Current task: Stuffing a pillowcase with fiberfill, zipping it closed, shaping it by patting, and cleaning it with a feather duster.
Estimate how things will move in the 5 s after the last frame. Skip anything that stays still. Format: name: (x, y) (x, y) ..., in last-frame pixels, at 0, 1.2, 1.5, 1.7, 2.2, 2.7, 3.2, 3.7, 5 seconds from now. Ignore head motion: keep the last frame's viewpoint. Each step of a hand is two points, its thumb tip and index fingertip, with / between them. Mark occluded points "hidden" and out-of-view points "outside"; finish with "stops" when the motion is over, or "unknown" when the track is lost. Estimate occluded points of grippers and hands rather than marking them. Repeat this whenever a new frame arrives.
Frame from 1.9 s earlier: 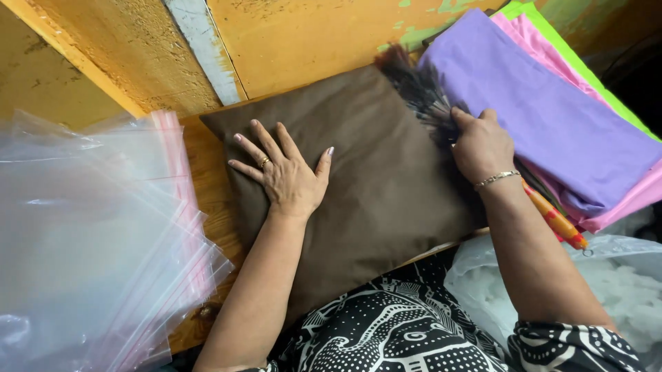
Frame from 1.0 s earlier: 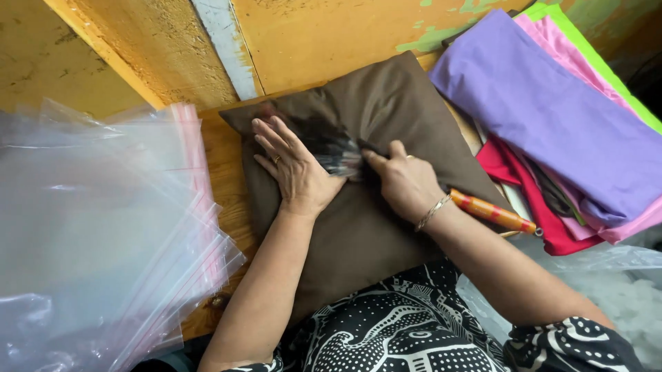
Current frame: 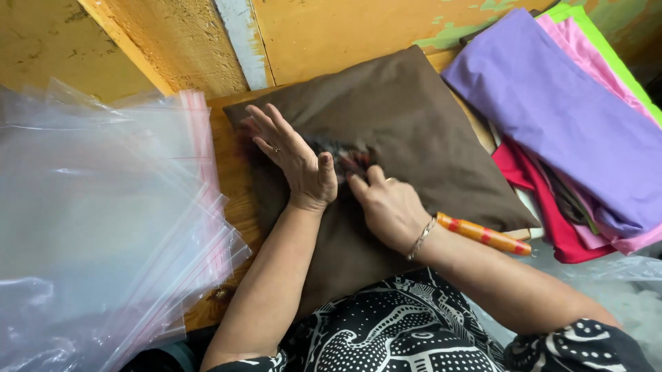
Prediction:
brown pillow: (367, 174) (367, 174) (365, 176) (365, 185) (366, 177) (371, 173) (370, 172) (362, 173) (390, 173)
feather duster with orange handle: (362, 170) (503, 146) (475, 190) (480, 159) (443, 64) (491, 134) (455, 136) (437, 163) (460, 107)
left hand: (331, 156)/(269, 103) (333, 139)/(309, 117) (329, 143)/(299, 122) (309, 148)/(298, 152) (314, 173)/(302, 190) (341, 151)/(315, 127) (339, 161)/(311, 145) (311, 184)/(297, 159) (341, 190)/(309, 180)
right hand: (381, 182)/(366, 166) (502, 162)/(500, 143) (473, 208)/(484, 179) (501, 179)/(496, 160) (461, 84)/(457, 55) (497, 145)/(487, 131) (471, 141)/(458, 131) (447, 177)/(446, 139) (465, 120)/(450, 104)

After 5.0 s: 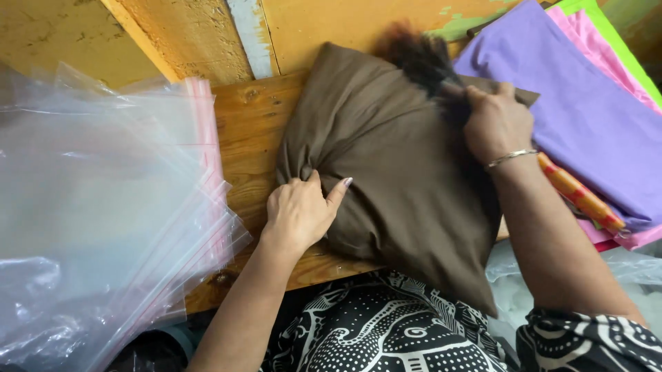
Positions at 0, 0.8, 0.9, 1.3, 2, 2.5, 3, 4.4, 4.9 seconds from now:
brown pillow: (393, 165) (369, 178) (366, 177) (366, 171) stops
feather duster with orange handle: (465, 101) (434, 86) (421, 95) (437, 136) (489, 149) (473, 155) (417, 146) (494, 169) (449, 131)
left hand: (343, 181)/(313, 171) (319, 174)/(277, 166) (319, 169)/(277, 147) (351, 170)/(327, 140) (352, 169)/(328, 134) (354, 169)/(329, 135) (350, 170)/(330, 140) (336, 170)/(295, 120) (352, 172)/(315, 120)
right hand: (470, 115)/(455, 98) (458, 104)/(443, 80) (440, 112)/(431, 85) (458, 154)/(438, 130) (494, 165)/(481, 138) (483, 168)/(470, 146) (435, 154)/(417, 133) (492, 184)/(486, 151) (460, 130)/(443, 113)

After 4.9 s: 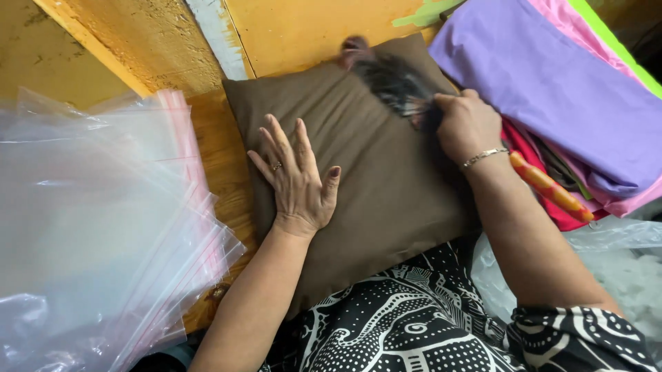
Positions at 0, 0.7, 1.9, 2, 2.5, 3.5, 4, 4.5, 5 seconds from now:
brown pillow: (357, 167) (360, 172) (346, 159) stops
feather duster with orange handle: (432, 118) (465, 112) (494, 107) (432, 120) (425, 121) (457, 94) (464, 134) (481, 154) (473, 121)
left hand: (339, 170)/(295, 121) (344, 177)/(302, 136) (349, 160)/(334, 124) (321, 157)/(317, 124) (319, 151)/(341, 121) (361, 165)/(326, 127) (325, 171)/(283, 143) (308, 184)/(268, 160) (370, 201)/(339, 162)
right hand: (443, 116)/(424, 101) (454, 121)/(462, 100) (486, 119)/(472, 96) (454, 130)/(437, 105) (444, 131)/(431, 110) (467, 110)/(446, 93) (469, 160)/(460, 123) (483, 175)/(471, 143) (473, 139)/(459, 109)

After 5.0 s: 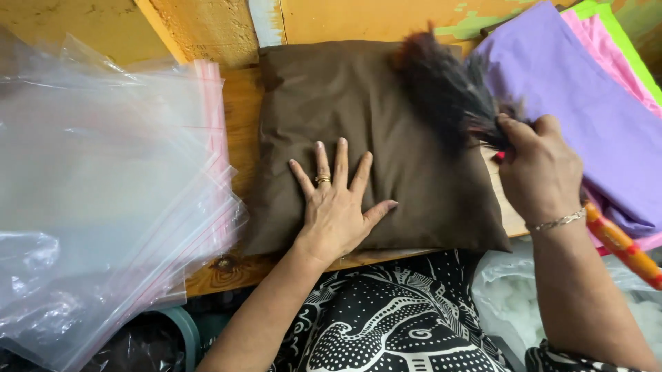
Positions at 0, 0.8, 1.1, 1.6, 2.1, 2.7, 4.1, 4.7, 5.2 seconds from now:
feather duster with orange handle: (502, 134) (495, 134) (408, 148) (369, 164) (420, 169) (430, 160) (468, 101) (470, 105) (431, 128)
left hand: (386, 195)/(362, 153) (365, 158)/(340, 123) (367, 161)/(340, 122) (365, 168)/(335, 151) (364, 162)/(341, 131) (358, 165)/(337, 143) (378, 152)/(352, 116) (382, 159)/(375, 139) (378, 161)/(356, 129)
right hand: (499, 152)/(489, 121) (510, 151)/(497, 125) (433, 157)/(416, 130) (381, 162)/(362, 144) (454, 168)/(426, 145) (464, 168)/(441, 151) (478, 117)/(463, 100) (484, 118)/(469, 98) (458, 148)/(440, 112)

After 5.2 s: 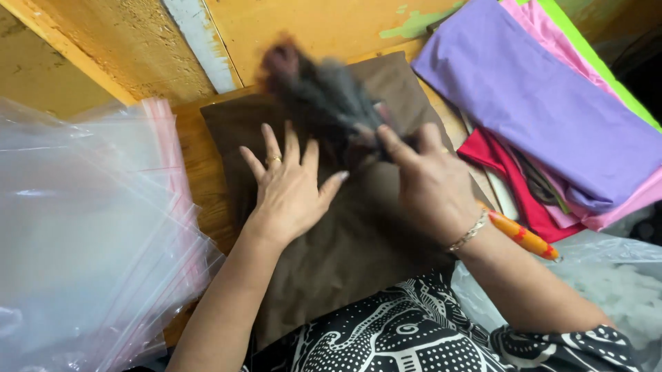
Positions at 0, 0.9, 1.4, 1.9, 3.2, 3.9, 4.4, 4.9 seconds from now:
brown pillow: (339, 191) (339, 191) (339, 191) (339, 191) (339, 191) (339, 191) (337, 192) (338, 173)
feather duster with orange handle: (385, 145) (453, 140) (424, 137) (385, 151) (356, 177) (398, 160) (432, 172) (461, 166)
left hand: (340, 183)/(316, 152) (329, 168)/(301, 134) (326, 171)/(298, 143) (330, 170)/(301, 144) (327, 170)/(304, 143) (327, 172)/(292, 136) (315, 172)/(292, 156) (346, 152)/(332, 113)
right hand: (413, 161)/(391, 128) (460, 150)/(440, 130) (440, 149)/(421, 132) (414, 158)/(392, 143) (390, 188)/(364, 166) (426, 181)/(403, 151) (423, 196)/(425, 163) (457, 184)/(451, 151)

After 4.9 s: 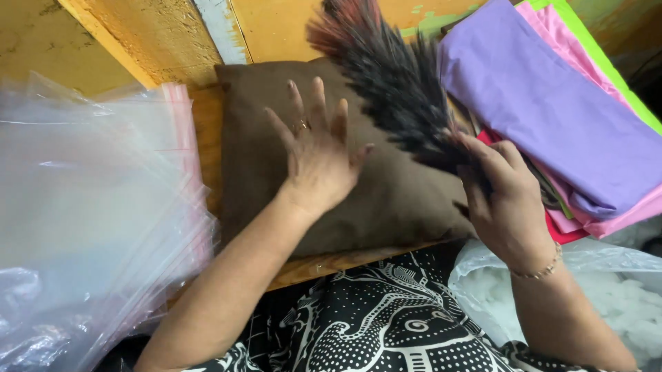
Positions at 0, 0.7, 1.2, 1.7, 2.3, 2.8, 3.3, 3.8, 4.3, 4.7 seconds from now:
brown pillow: (341, 160) (336, 165) (347, 187) (347, 182) (347, 182) (347, 182) (351, 184) (333, 173) (323, 170) (323, 170)
feather duster with orange handle: (460, 157) (411, 139) (431, 115) (457, 108) (440, 119) (437, 109) (471, 128) (370, 249) (400, 146) (339, 166)
left hand: (351, 141)/(339, 101) (385, 186)/(355, 147) (346, 161)/(322, 131) (311, 130)/(283, 107) (315, 133)/(279, 108) (335, 145)/(296, 114) (329, 157)/(279, 124) (331, 133)/(305, 100) (341, 175)/(310, 149) (353, 175)/(320, 152)
right hand: (455, 175)/(452, 142) (428, 158)/(407, 132) (442, 126)/(429, 98) (461, 117)/(446, 99) (441, 137)/(428, 111) (441, 123)/(426, 104) (468, 136)/(468, 129) (379, 258)/(366, 228) (418, 156)/(401, 142) (362, 178)/(350, 151)

